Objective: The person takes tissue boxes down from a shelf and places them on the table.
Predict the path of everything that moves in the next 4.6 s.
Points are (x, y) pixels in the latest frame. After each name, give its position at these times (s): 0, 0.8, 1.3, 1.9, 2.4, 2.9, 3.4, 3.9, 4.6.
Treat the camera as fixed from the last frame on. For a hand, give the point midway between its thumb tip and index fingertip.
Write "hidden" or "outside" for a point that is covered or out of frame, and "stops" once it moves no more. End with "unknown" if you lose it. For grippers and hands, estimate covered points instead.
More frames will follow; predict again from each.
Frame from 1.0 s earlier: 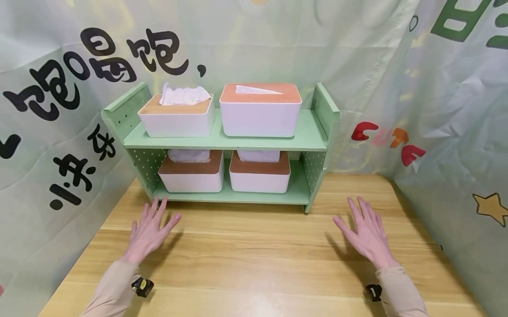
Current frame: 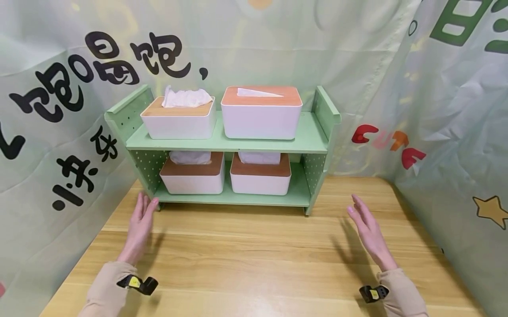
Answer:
left hand: (148, 195) (134, 176) (128, 164) (120, 146) (125, 138) stops
right hand: (358, 201) (346, 188) (343, 178) (336, 164) (325, 153) (314, 134) (302, 121) (292, 108) (288, 99)

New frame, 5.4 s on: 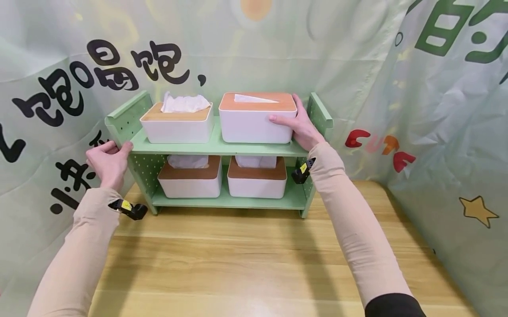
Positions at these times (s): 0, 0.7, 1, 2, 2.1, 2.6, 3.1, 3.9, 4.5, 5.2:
white tissue box with reddish wooden lid: (257, 117) (257, 118) (257, 117) (256, 118) (256, 118) (256, 118) (259, 116) (264, 114) (270, 107) (289, 121)
right hand: (285, 103) (280, 104) (278, 106) (280, 106) (279, 106) (280, 106) (282, 104) (290, 100) (298, 92) (319, 105)

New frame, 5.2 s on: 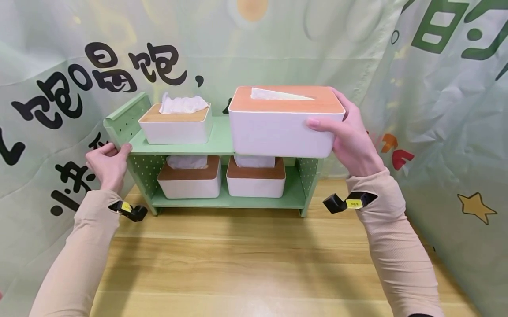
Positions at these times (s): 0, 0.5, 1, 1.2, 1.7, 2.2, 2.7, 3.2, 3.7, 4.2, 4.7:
white tissue box with reddish wooden lid: (285, 121) (302, 139) (319, 157) (325, 163) (335, 175) (344, 185) (348, 195) (355, 202) (362, 208) (360, 212) (356, 210)
right hand: (315, 104) (333, 124) (351, 145) (357, 150) (369, 165) (377, 179) (379, 190) (387, 197) (392, 203) (388, 207) (382, 204)

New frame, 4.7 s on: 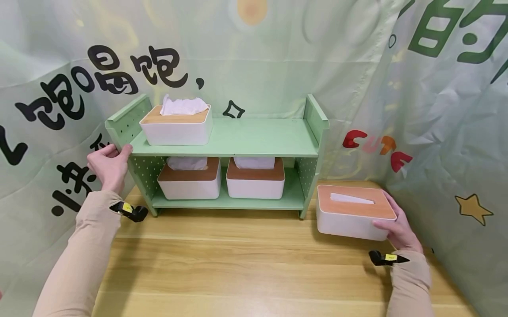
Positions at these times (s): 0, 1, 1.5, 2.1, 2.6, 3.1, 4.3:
white tissue box with reddish wooden lid: (355, 211) (345, 209) (345, 205) (347, 205) (346, 206) (345, 206) (341, 200)
right hand: (381, 205) (368, 202) (370, 200) (372, 203) (372, 200) (374, 197) (369, 187)

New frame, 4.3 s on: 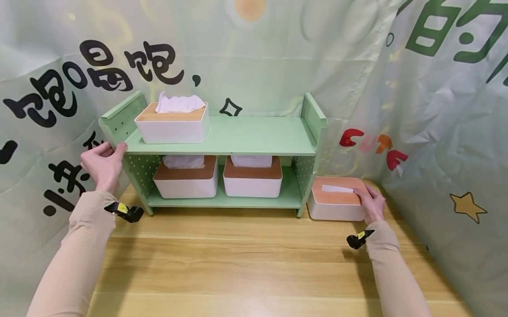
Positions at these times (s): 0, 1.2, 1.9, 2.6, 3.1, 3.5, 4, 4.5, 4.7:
right hand: (366, 186) (365, 183) (364, 183) (363, 183) (364, 183) (372, 182) (376, 182) unknown

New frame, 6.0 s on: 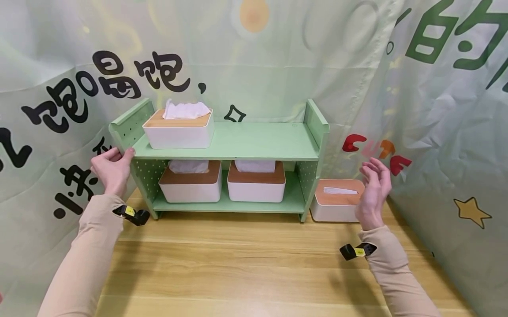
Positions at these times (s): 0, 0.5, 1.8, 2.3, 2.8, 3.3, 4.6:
right hand: (376, 163) (343, 163) (251, 146) (233, 134) (215, 126) (210, 122) (198, 124)

